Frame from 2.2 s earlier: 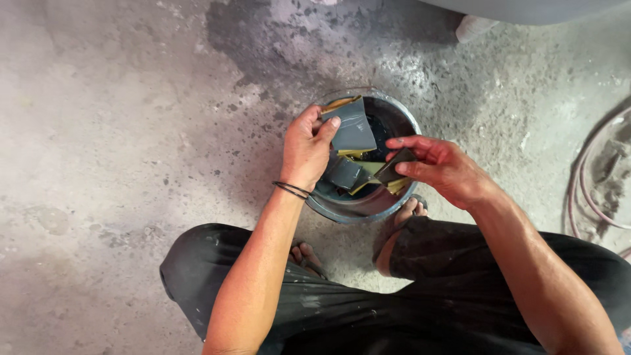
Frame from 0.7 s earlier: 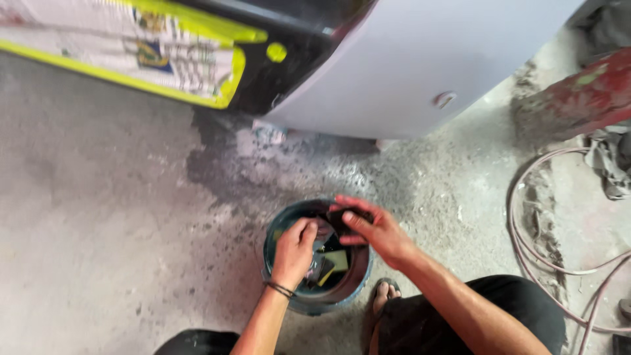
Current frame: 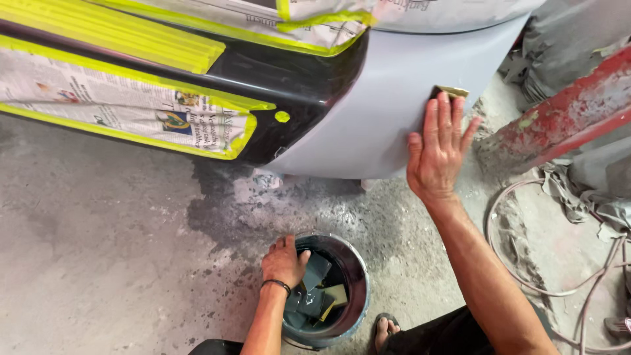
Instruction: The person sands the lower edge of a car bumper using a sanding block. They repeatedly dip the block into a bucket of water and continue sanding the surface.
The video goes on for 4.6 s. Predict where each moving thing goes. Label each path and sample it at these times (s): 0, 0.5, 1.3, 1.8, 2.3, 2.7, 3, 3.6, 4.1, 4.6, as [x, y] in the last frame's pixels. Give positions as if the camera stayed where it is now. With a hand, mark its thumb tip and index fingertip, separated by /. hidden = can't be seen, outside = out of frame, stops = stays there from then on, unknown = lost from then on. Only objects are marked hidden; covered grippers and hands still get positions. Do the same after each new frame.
dark sanding block with yellow edge: [449, 102] [464, 66] [454, 93] [483, 56] [465, 59] [438, 82] [429, 138] [437, 84] [430, 95] [429, 105]
left hand: [308, 254]/[291, 238] [305, 253]/[292, 243] [297, 256]/[286, 238] [302, 232]/[298, 218] [506, 107]/[523, 89] [466, 96]/[469, 84] [462, 96]/[466, 84] [464, 98]/[469, 88] [464, 100]/[468, 90] [470, 98]/[457, 89]
right hand: [411, 127]/[431, 93] [426, 83]/[443, 56] [435, 99]/[466, 73] [470, 63]/[482, 45] [449, 78]/[460, 58] [431, 102]/[428, 90] [428, 134]/[424, 124] [428, 108]/[429, 94] [421, 119]/[424, 105] [422, 125]/[426, 112]

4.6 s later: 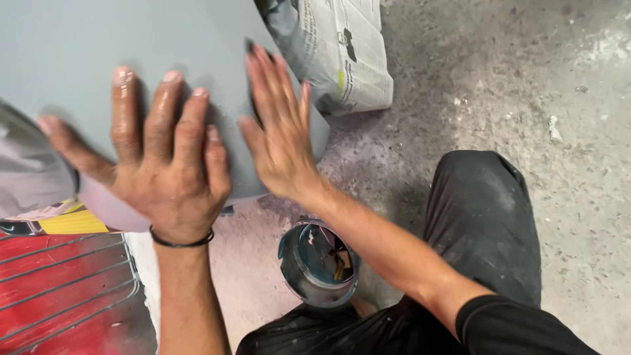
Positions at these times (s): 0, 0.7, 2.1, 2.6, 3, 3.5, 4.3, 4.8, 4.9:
dark sanding block with yellow edge: [258, 67] [293, 147] [190, 160] [175, 166] [101, 237] [170, 210] [196, 204] [197, 196] [213, 195]
left hand: [199, 135]/[202, 99] [206, 131]/[198, 88] [288, 263]/[281, 247] [290, 251]/[282, 236] [299, 254]/[292, 237] [301, 255]/[295, 236] [317, 256]/[317, 235] [318, 254]/[321, 234] [327, 261]/[331, 240]
right hand: [258, 122]/[270, 72] [279, 161]/[296, 115] [193, 169]/[159, 137] [188, 163]/[119, 143] [111, 231]/[46, 210] [205, 214]/[165, 220] [228, 220]/[198, 209] [233, 212]/[203, 204] [244, 210]/[215, 203]

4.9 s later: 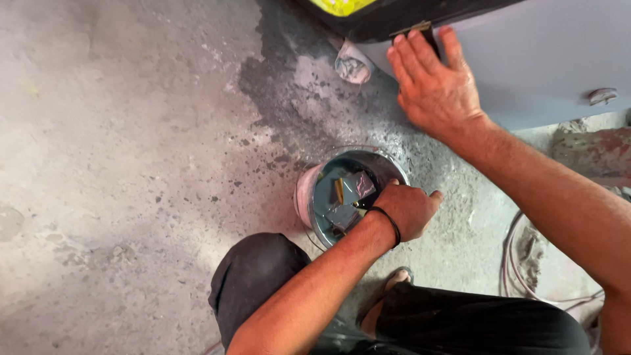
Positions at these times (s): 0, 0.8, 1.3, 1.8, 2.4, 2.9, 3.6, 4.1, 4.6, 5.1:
dark sanding block with yellow edge: [421, 39] outside [423, 41] [384, 57] [371, 54] [379, 53] [337, 186] [391, 163] [332, 135] [417, 38]
left hand: [415, 210]/[430, 195] [412, 204]/[424, 192] [412, 213]/[420, 204] [433, 227]/[437, 221] [445, 227]/[447, 225] [435, 220]/[443, 204] [379, 202]/[373, 192] [385, 165]/[370, 160] [329, 124]/[324, 112] [417, 53]/[414, 22]
right hand: [404, 90]/[394, 44] [499, 79]/[492, 37] [415, 91]/[399, 47] [367, 89]/[351, 51] [364, 83]/[343, 52] [375, 87]/[347, 54] [324, 186]/[325, 168] [404, 163]/[397, 161] [339, 157]/[336, 135] [370, 158]/[371, 151]

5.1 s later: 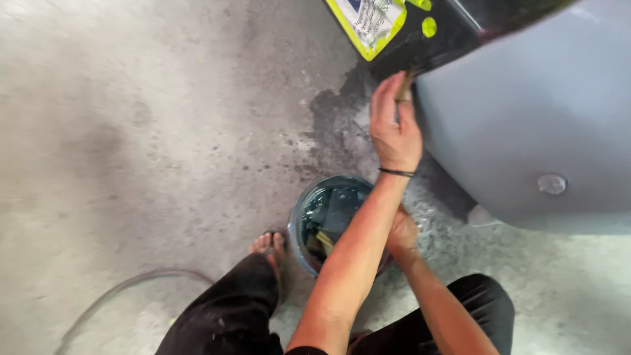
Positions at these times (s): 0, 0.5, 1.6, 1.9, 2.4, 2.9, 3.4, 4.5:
dark sanding block with yellow edge: [404, 89] [511, 62] [457, 75] [410, 93] [408, 92] [396, 96] [419, 94] [399, 95]
left hand: [405, 102]/[401, 75] [505, 75]/[500, 35] [482, 93]/[485, 52] [412, 107]/[414, 73] [416, 103]/[415, 71] [399, 110]/[397, 78] [414, 110]/[416, 81] [421, 111]/[395, 88]
right hand: [380, 205]/[388, 202] [391, 211]/[400, 207] [388, 209]/[397, 205] [389, 208]/[399, 203] [389, 208]/[399, 203] [394, 208]/[408, 202] [390, 212]/[398, 210] [389, 204]/[398, 203]

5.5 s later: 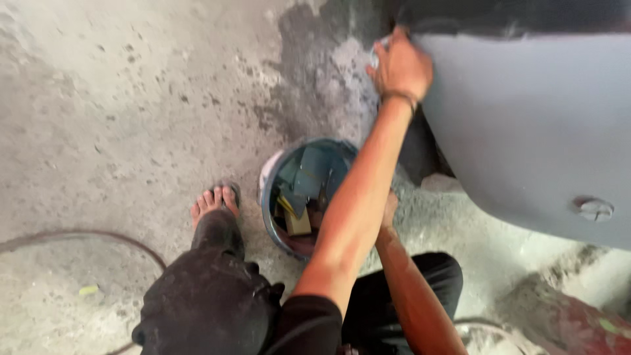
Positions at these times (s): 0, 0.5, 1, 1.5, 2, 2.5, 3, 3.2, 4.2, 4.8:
dark sanding block with yellow edge: [400, 39] [406, 42] [424, 50] [425, 55] [490, 49] [593, 36] [615, 38] [426, 60] [413, 41] [409, 48]
left hand: [418, 57]/[406, 33] [418, 62]/[403, 26] [426, 68]/[425, 28] [417, 69]/[435, 29] [476, 71]/[505, 35] [629, 92]/outside outside [440, 79]/[443, 32] [430, 64]/[416, 34] [431, 67]/[415, 37]

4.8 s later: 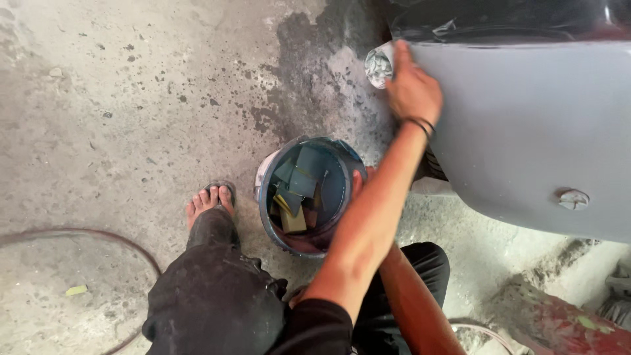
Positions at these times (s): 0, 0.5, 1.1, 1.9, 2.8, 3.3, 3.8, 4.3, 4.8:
dark sanding block with yellow edge: [401, 56] [407, 58] [406, 51] [460, 67] outside outside [352, 200] [297, 187] [358, 218]
left hand: [421, 74]/[407, 46] [423, 70]/[399, 37] [415, 57]/[399, 23] [467, 91]/[490, 50] [598, 178]/outside [620, 206]/outside [368, 240]/[391, 211] [333, 166]/[351, 132] [342, 183]/[351, 166]
right hand: [358, 174]/[367, 168] [358, 180]/[368, 174] [354, 176]/[365, 169] [355, 174]/[366, 169] [336, 165]/[338, 160] [350, 167]/[347, 165] [364, 172]/[340, 165] [277, 190]/[292, 165] [380, 237]/[367, 218]

